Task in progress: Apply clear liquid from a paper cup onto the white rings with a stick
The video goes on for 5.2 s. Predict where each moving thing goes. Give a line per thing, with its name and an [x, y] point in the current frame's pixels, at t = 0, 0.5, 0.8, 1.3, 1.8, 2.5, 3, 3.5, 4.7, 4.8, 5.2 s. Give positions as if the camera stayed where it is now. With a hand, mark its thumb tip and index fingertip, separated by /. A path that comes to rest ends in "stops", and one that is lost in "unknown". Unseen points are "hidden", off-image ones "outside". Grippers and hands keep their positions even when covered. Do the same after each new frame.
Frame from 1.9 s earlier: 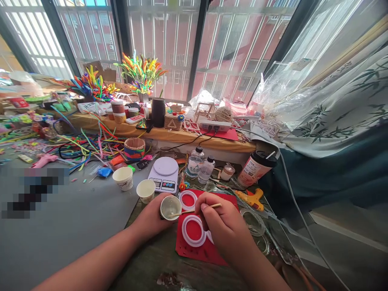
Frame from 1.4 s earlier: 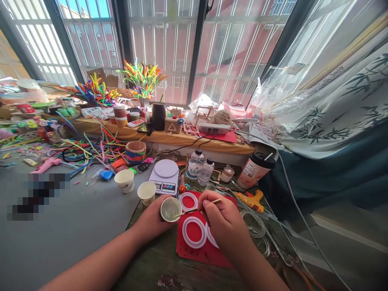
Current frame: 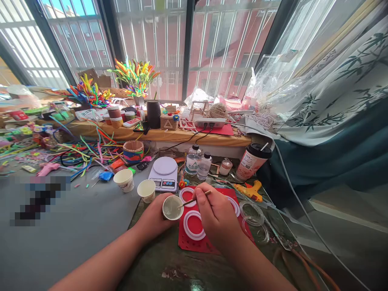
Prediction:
thin wooden stick: [193, 200] [192, 195] [192, 195] [182, 203] [182, 200] [191, 195] [190, 200] hidden [178, 191] [182, 194] [183, 196]
left hand: [176, 217]/[177, 201] [175, 216]/[176, 199] [176, 216]/[177, 200] [175, 215]/[175, 200] [175, 212]/[175, 202] [176, 214]/[176, 203] [177, 217]/[177, 201] [174, 215]/[176, 200] [173, 210]/[171, 197] [174, 211]/[173, 198] [176, 211]/[175, 199]
right hand: [194, 189]/[193, 204] [195, 187]/[192, 201] [198, 184]/[195, 201] [188, 196]/[184, 209] [190, 193]/[184, 205] [197, 184]/[192, 202] [196, 192]/[191, 199] unknown

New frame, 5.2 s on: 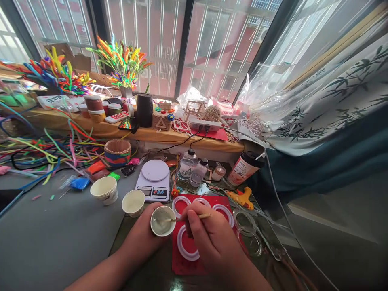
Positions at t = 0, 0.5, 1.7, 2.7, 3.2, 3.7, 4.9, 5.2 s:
thin wooden stick: [185, 219] [185, 229] [190, 223] [190, 225] [192, 216] [187, 223] [188, 217] [187, 218]
left hand: [170, 228]/[168, 212] [173, 235]/[171, 219] [172, 237]/[172, 218] [173, 236]/[173, 220] [173, 235]/[172, 218] [171, 234]/[171, 217] [167, 229]/[167, 211] [168, 230]/[168, 212]
right hand: [190, 207]/[186, 226] [189, 215]/[182, 232] [194, 206]/[187, 224] [192, 212]/[186, 228] [193, 209]/[186, 224] [194, 207]/[187, 224] [193, 204]/[185, 218] [194, 204]/[185, 216]

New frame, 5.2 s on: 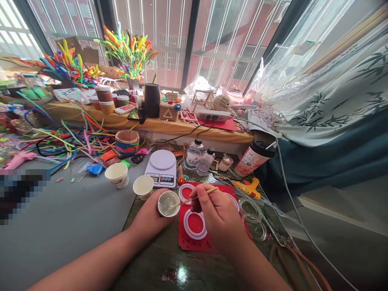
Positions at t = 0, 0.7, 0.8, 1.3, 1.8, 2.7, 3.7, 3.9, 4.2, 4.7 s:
thin wooden stick: [193, 199] [193, 198] [193, 192] [191, 197] [192, 196] [193, 199] [197, 195] [195, 201] [197, 193] [191, 190]
right hand: [200, 186]/[191, 198] [199, 182]/[190, 196] [200, 182]/[190, 196] [198, 187]/[189, 203] [198, 186]/[190, 200] [199, 187]/[190, 201] [199, 188]/[190, 202] [197, 187]/[190, 203] [203, 184]/[193, 195] [211, 169]/[205, 183]

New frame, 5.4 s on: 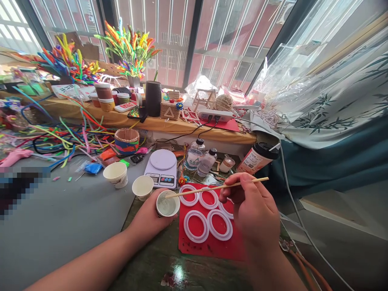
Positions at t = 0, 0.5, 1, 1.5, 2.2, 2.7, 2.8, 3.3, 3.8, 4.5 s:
thin wooden stick: [216, 188] [202, 199] [201, 194] [201, 197] [197, 199] [210, 210] [200, 210] [199, 204] [199, 199] [203, 211]
right hand: [238, 171]/[227, 185] [210, 184]/[199, 198] [206, 185]/[196, 199] [204, 187]/[194, 201] [205, 191]/[193, 199] [210, 198]/[204, 217] [204, 200]/[200, 219] [206, 195]/[197, 206] [206, 196]/[195, 200] [209, 199]/[201, 214]

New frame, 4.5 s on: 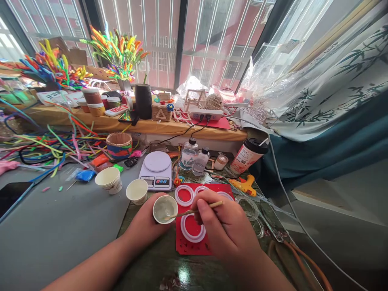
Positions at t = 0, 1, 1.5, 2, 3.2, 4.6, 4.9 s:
thin wooden stick: [194, 211] [194, 199] [196, 206] [190, 209] [192, 210] [191, 208] [198, 203]
right hand: [199, 199]/[192, 214] [197, 196]/[191, 211] [199, 192]/[193, 210] [197, 192]/[194, 216] [196, 191]/[192, 213] [199, 191]/[190, 209] [205, 187]/[198, 206]

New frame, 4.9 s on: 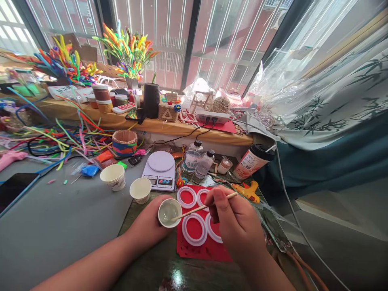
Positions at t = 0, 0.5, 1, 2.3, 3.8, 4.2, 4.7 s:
thin wooden stick: [204, 207] [204, 203] [203, 208] [200, 204] [198, 208] [198, 202] [202, 201]
left hand: [176, 222]/[177, 208] [177, 222]/[177, 208] [176, 221]/[177, 207] [174, 220]/[174, 202] [174, 219]/[174, 203] [174, 216]/[173, 201] [173, 215]/[171, 200]
right hand: [212, 191]/[203, 210] [206, 192]/[199, 211] [209, 194]/[201, 213] [201, 198]/[194, 215] [204, 190]/[196, 209] [202, 192]/[197, 211] [204, 187]/[198, 204]

